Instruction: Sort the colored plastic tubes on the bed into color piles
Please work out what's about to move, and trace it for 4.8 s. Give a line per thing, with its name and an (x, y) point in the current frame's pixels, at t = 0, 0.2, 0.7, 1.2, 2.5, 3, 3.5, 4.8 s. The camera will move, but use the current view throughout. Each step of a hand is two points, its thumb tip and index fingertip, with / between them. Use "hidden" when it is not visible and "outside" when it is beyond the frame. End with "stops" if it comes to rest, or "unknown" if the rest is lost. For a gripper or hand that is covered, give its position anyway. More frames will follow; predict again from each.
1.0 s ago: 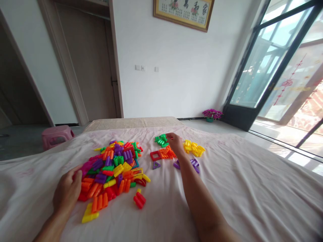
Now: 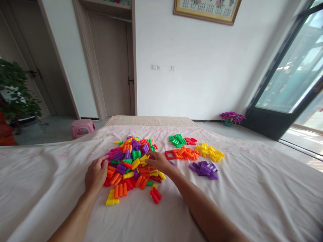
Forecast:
yellow tube block: (144, 159) (147, 157) (162, 147) hidden hidden hidden hidden hidden
yellow tube block: hidden hidden (146, 161) (146, 161) (165, 144) hidden hidden hidden
yellow tube block: (135, 163) (135, 163) (135, 163) (135, 163) (135, 163) (135, 163) (135, 163) (184, 134)
right hand: (146, 161)/(145, 157) (149, 156)/(147, 154) (165, 146)/(163, 144) (207, 145)/(206, 140) (169, 144)/(167, 141) (207, 142)/(207, 138) (162, 150)/(157, 149) (183, 136)/(183, 138)

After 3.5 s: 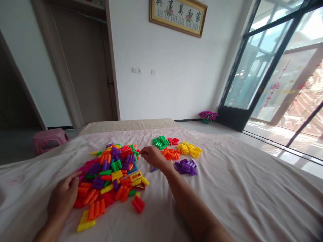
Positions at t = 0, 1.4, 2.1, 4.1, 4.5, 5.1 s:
yellow tube block: (117, 175) (165, 136) hidden hidden hidden hidden
green tube block: (117, 165) (117, 165) (117, 165) (117, 165) (117, 165) (135, 148)
right hand: (144, 155)/(139, 154) (164, 138)/(164, 139) (158, 139)/(158, 138) (155, 141)/(156, 139) (123, 173)/(118, 165) (140, 150)/(142, 148)

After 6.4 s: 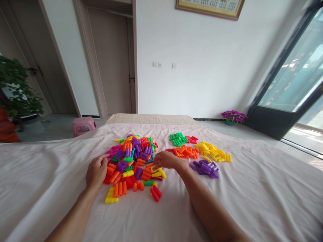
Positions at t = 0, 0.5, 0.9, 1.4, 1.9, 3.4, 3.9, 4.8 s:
rectangular frame tile: (154, 167) (161, 160) (161, 161) (161, 163) stops
orange tube block: hidden (150, 165) (150, 165) (150, 165) (169, 149) hidden hidden hidden
left hand: (105, 158)/(109, 155) (106, 158)/(109, 155) (105, 158)/(109, 155) (105, 158)/(109, 155) (105, 158)/(109, 155) (135, 167)/(134, 161) (135, 166)/(134, 163) (104, 158)/(106, 156)
right hand: (155, 169)/(155, 165) (160, 157)/(161, 155) (156, 166)/(152, 162) (153, 169)/(152, 165) (174, 153)/(173, 150) (146, 160)/(142, 158) (147, 156)/(145, 156) (182, 146)/(179, 146)

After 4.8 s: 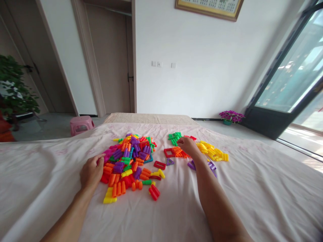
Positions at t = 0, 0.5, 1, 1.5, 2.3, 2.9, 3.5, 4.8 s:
orange tube block: (145, 174) (145, 174) (152, 160) hidden hidden hidden hidden hidden
orange tube block: (135, 166) (135, 166) (135, 166) (135, 166) (135, 166) (137, 168) (177, 149) hidden
right hand: (180, 145)/(177, 146) (149, 172)/(148, 168) (155, 160)/(154, 157) (185, 151)/(183, 150) (152, 162)/(147, 163) (141, 171)/(137, 169) (178, 146)/(178, 147) (152, 200)/(151, 187)

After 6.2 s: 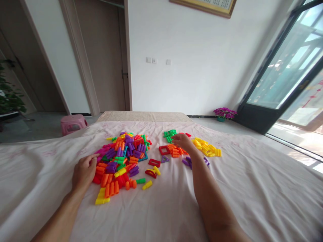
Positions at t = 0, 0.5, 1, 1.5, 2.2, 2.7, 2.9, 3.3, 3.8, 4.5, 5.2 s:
rectangular frame tile: (154, 163) (152, 162) (159, 145) (157, 152) stops
yellow single tube: (157, 171) (157, 171) (157, 171) (157, 171) (152, 171) (187, 149) (199, 142) hidden hidden hidden hidden
pile of yellow tubes: (206, 148) (206, 148) (206, 148) (206, 148) (206, 148) (206, 148) (206, 148) (207, 147) (207, 146) (214, 147) (215, 151)
right hand: (173, 143)/(171, 140) (154, 167)/(153, 161) (163, 147)/(161, 145) (161, 150)/(158, 150) (155, 174)/(149, 171) (177, 142)/(176, 140) (199, 143)/(200, 141) (198, 152)/(191, 143) (196, 149)/(191, 144) (198, 147)/(194, 144) (169, 155)/(166, 155)

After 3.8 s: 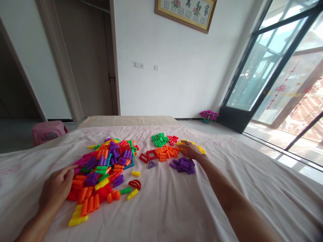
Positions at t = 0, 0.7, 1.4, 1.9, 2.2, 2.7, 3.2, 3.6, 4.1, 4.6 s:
short yellow tube: (136, 173) (136, 173) (136, 173) (137, 171) (162, 147) hidden hidden hidden hidden hidden
yellow single tube: (132, 194) (132, 194) (132, 194) (132, 194) (132, 194) (132, 194) (132, 194) (131, 193) (169, 147) hidden
pile of yellow tubes: (191, 147) (198, 148) (197, 151) stops
right hand: (182, 151)/(178, 146) (185, 148)/(181, 146) (156, 159)/(153, 159) (139, 173)/(139, 171) (164, 151)/(164, 149) (190, 147)/(189, 144) (134, 190)/(134, 186) (134, 195)/(132, 190) (169, 148)/(168, 148) (182, 145)/(179, 143)

